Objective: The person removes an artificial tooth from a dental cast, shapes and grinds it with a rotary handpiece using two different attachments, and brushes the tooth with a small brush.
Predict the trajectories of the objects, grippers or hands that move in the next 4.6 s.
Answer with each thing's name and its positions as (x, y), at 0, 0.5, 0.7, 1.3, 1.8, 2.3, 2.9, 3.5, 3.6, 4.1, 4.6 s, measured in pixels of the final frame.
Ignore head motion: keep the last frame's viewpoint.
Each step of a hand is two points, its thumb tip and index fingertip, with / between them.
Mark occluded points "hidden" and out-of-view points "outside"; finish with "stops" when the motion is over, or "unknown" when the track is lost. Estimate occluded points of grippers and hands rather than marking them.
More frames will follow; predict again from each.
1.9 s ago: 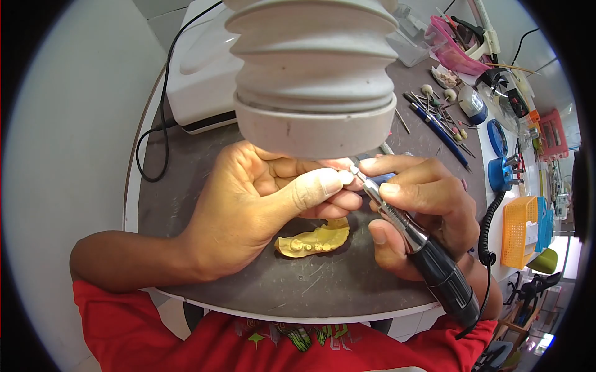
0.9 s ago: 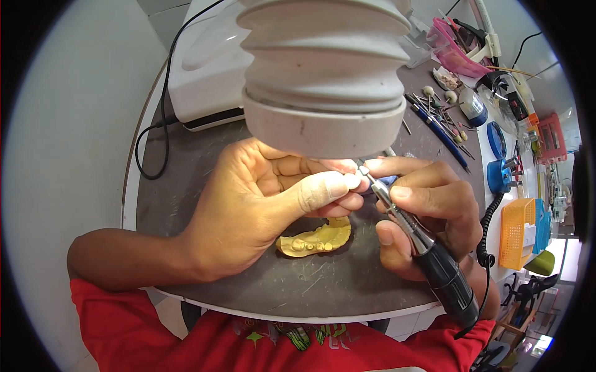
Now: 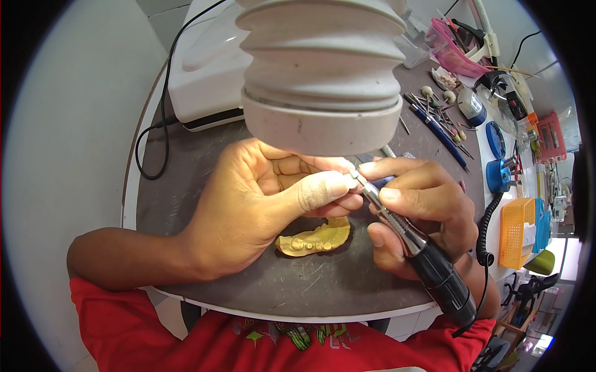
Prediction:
black and silver rotary handpiece: (423, 253) (422, 253) (420, 255) (421, 251) (422, 252) (430, 251) (424, 253) (428, 254) (427, 254) (436, 255) (445, 228)
small grinding bur: (358, 177) (356, 176) (355, 182) (356, 175) (357, 175) (364, 170) (359, 175) (363, 174) (362, 175) (368, 174) (378, 153)
right hand: (369, 228)/(391, 192) (368, 228)/(389, 193) (368, 230)/(388, 193) (366, 229)/(389, 191) (366, 228)/(390, 190) (374, 229)/(401, 188) (368, 230)/(392, 190) (374, 229)/(399, 186) (372, 231)/(398, 191) (377, 235)/(399, 195) (398, 205)/(412, 167)

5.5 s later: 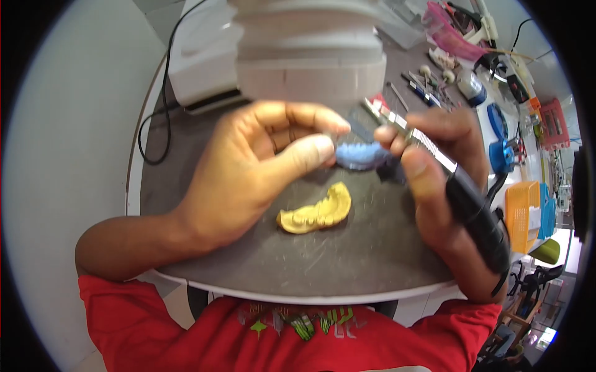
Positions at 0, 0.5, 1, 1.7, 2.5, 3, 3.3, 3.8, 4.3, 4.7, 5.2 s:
black and silver rotary handpiece: (456, 181) (512, 212) (492, 293) (483, 344) (466, 269) (469, 257) (468, 257) (466, 252) (466, 252) (465, 249) (463, 245)
small grinding bur: (368, 103) (447, 265) (459, 361) hidden hidden hidden (434, 140) stops
cutting disc on a mandrel: hidden hidden hidden hidden hidden hidden hidden (495, 133) (503, 143) (493, 157) (478, 171)
left hand: (328, 150)/(337, 132) (249, 152)/(259, 150) (428, 305)/(470, 297) (455, 349)/(473, 332) (448, 304)/(452, 273) (449, 301)/(452, 275) (453, 301)/(447, 278) (455, 298)/(451, 273) (455, 299)/(453, 273) (456, 295)/(455, 269) (457, 290)/(454, 267)
right hand: (414, 153)/(412, 121) (492, 206)/(475, 182) (511, 325)/(486, 311) (465, 371)/(503, 323) (481, 278)/(470, 236) (458, 98)/(454, 101) (450, 97)/(451, 92) (498, 143)/(488, 112) (510, 154)/(498, 124) (505, 160)/(488, 144) (491, 196)/(484, 191)

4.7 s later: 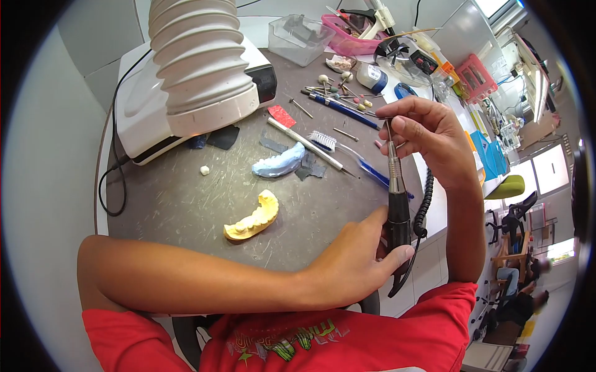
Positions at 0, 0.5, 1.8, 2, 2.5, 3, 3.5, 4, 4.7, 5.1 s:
small white artificial tooth: (204, 170) (204, 170) (230, 164) (234, 163) (256, 142) (256, 149) (257, 157) stops
black and silver rotary handpiece: (399, 207) (395, 205) (487, 135) (501, 103) (457, 117) (320, 146) (310, 150) (313, 155) (306, 154) (312, 157)
cutting disc on a mandrel: (387, 122) (383, 140) (552, 98) (541, 68) (468, 110) (290, 149) (274, 150) (279, 155) (274, 156) (279, 158)
left hand: (408, 248)/(399, 228) (408, 243)/(398, 227) (209, 180)/(212, 171) (231, 175)/(233, 168) (242, 149)/(250, 139) (230, 150)/(244, 138) (241, 157)/(252, 140) stops
right hand: (396, 119)/(381, 114) (397, 153)/(394, 153) (521, 99)/(499, 78) (527, 79)/(505, 55) (392, 103)/(425, 110) (269, 181)/(324, 150) (267, 178)/(310, 155) (272, 183)/(303, 157) (258, 185)/(314, 164) (275, 180)/(299, 157)

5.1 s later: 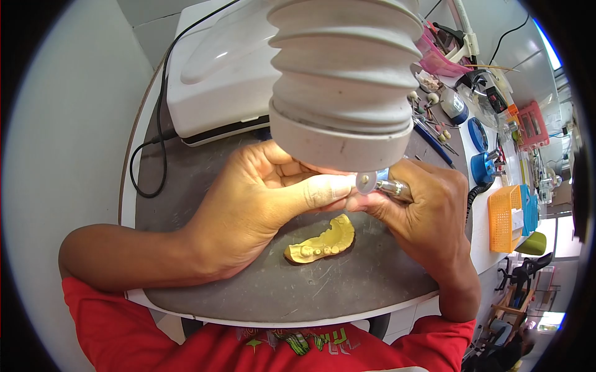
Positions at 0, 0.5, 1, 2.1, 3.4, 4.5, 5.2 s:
cutting disc on a mandrel: (366, 181) (366, 183) (365, 184) (367, 184) (365, 185) (367, 187) (381, 183)
right hand: (357, 206)/(386, 185) (345, 212)/(401, 202) (346, 210)/(400, 201) (344, 212)/(400, 199) (346, 214)/(399, 198) (351, 214)/(392, 192) (351, 215)/(412, 205)

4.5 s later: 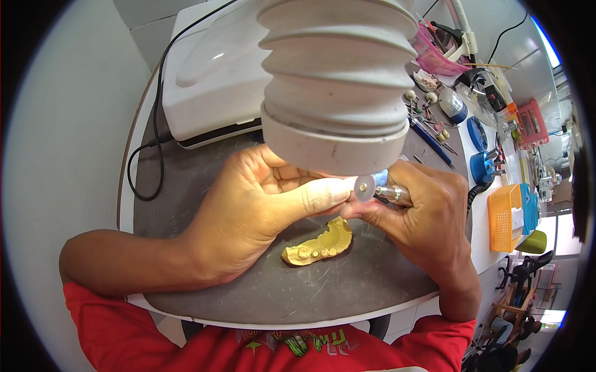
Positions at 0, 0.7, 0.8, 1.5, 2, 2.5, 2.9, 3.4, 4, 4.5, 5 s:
cutting disc on a mandrel: (364, 188) (378, 184) (379, 182) (380, 181) (371, 190) (370, 189) (370, 190) (372, 196) (370, 193) (372, 185) (371, 198)
left hand: (341, 189)/(352, 167) (341, 188)/(349, 163) (341, 192)/(352, 163) (344, 201)/(353, 186) (346, 196)/(354, 179) (349, 197)/(360, 180) (350, 194)/(360, 182) (348, 193)/(356, 180) (349, 193)/(356, 182) (345, 196)/(354, 179) (348, 194)/(360, 180)
right hand: (348, 215)/(390, 193) (348, 216)/(410, 206) (351, 210)/(409, 205) (358, 201)/(405, 196) (347, 225)/(396, 197) (351, 220)/(392, 195) (352, 219)/(391, 195) (346, 224)/(401, 205) (342, 224)/(399, 208) (348, 221)/(401, 198) (342, 227)/(403, 208)

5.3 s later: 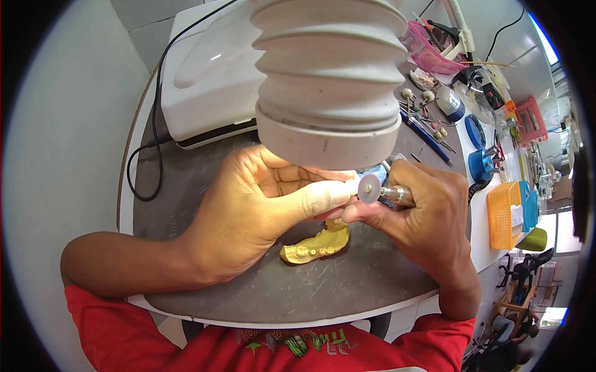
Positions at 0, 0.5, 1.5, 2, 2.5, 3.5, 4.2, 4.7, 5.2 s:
right hand: (340, 222)/(402, 204) (341, 225)/(403, 209) (345, 222)/(390, 195) (342, 222)/(395, 200) (346, 221)/(396, 197) (347, 220)/(400, 197) (345, 222)/(393, 197) (342, 224)/(399, 203) (339, 225)/(398, 203)

